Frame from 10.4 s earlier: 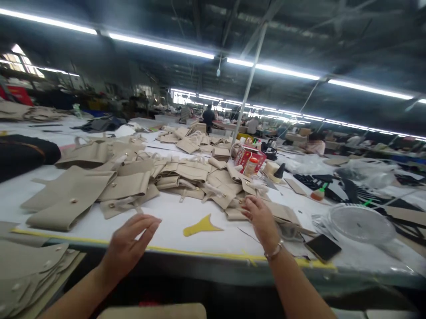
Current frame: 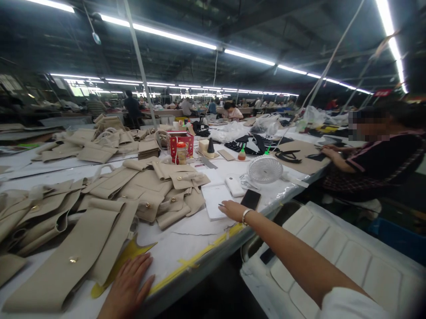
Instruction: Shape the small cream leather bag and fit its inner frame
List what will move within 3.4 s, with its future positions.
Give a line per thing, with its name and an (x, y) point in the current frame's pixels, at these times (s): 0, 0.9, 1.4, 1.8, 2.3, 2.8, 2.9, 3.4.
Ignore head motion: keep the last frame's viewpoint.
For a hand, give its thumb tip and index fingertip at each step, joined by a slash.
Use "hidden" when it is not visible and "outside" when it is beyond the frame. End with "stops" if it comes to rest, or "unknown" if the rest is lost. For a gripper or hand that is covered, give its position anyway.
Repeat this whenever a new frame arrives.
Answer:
right hand: (222, 210)/(223, 208) (216, 186)/(215, 189) (214, 189)/(212, 192) (214, 190)/(212, 192) (214, 190)/(212, 192) (215, 189)/(212, 192) (214, 189)/(212, 192) (217, 187)/(215, 190)

